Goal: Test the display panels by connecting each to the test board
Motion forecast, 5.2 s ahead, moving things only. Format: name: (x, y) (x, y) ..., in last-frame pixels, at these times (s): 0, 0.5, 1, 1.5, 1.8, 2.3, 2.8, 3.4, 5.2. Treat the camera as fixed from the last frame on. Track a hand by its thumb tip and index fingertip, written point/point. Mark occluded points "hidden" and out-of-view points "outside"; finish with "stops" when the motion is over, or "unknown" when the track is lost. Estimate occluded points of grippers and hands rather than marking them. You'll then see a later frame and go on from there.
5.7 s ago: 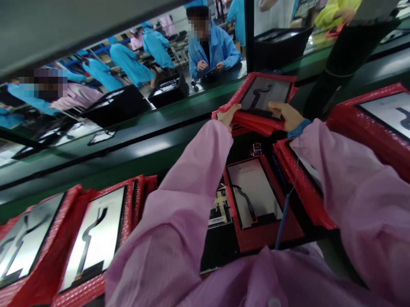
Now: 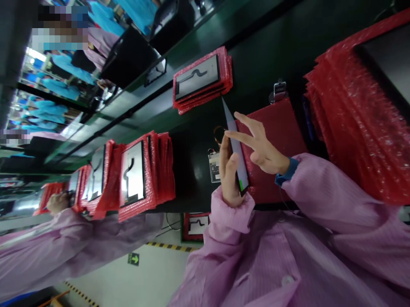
display panel with black flex cable: (235, 147) (238, 146) (234, 158) (245, 143) (268, 144) stops
left hand: (236, 153)/(231, 131) (228, 175)/(228, 168) (237, 179)/(236, 167) (245, 184)/(241, 168) (246, 182)/(246, 170) (242, 182)/(243, 173) (226, 147)/(231, 145) (234, 149)/(236, 155) (227, 172)/(229, 165)
right hand: (252, 159)/(223, 133) (263, 155)/(231, 130) (248, 155)/(224, 132) (259, 143)/(243, 130) (283, 155)/(285, 129) (262, 151)/(259, 138) (237, 149)/(240, 152) (239, 153)/(240, 157) unknown

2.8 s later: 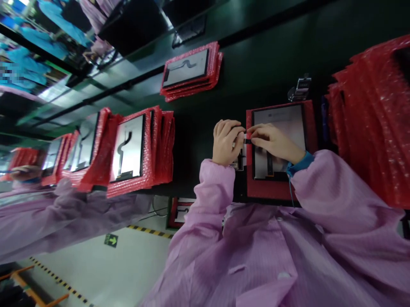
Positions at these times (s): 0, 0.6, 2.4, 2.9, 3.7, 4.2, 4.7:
orange ribbon cable: (234, 118) (234, 118) (234, 118) (234, 118) (223, 110) (233, 118) (239, 135)
left hand: (240, 134)/(243, 133) (246, 139)/(246, 146) (234, 161)/(236, 155) (233, 150)/(230, 142) (225, 111)/(230, 119) (235, 117)/(241, 124) (246, 135)/(242, 143)

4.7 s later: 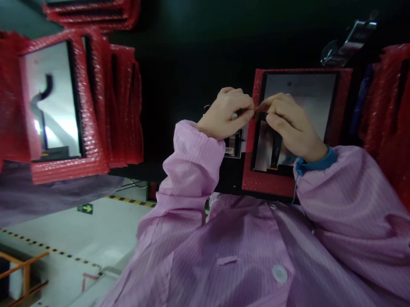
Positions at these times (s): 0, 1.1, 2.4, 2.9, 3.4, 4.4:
display panel with black flex cable: (295, 122) (295, 122) (295, 122) (295, 122) (294, 124) (246, 125)
left hand: (255, 111)/(246, 122) (254, 113)/(247, 124) (233, 144)/(236, 137) (238, 154)/(240, 140) (262, 168)/(266, 150) (242, 115)/(240, 71)
right hand: (266, 114)/(270, 128) (261, 117)/(262, 128) (284, 100)/(268, 102) (307, 87)/(287, 88) (312, 160)/(322, 141) (256, 163)/(266, 132)

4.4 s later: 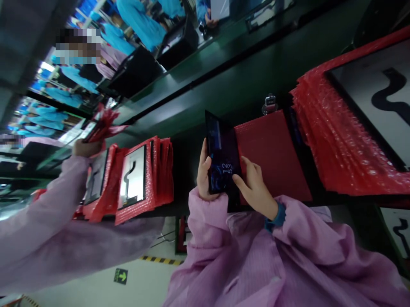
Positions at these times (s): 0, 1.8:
display panel with black flex cable: (222, 158) (233, 148)
left hand: (209, 155)/(208, 139) (204, 157)/(229, 144)
right hand: (233, 177)/(238, 159) (223, 162)/(215, 145)

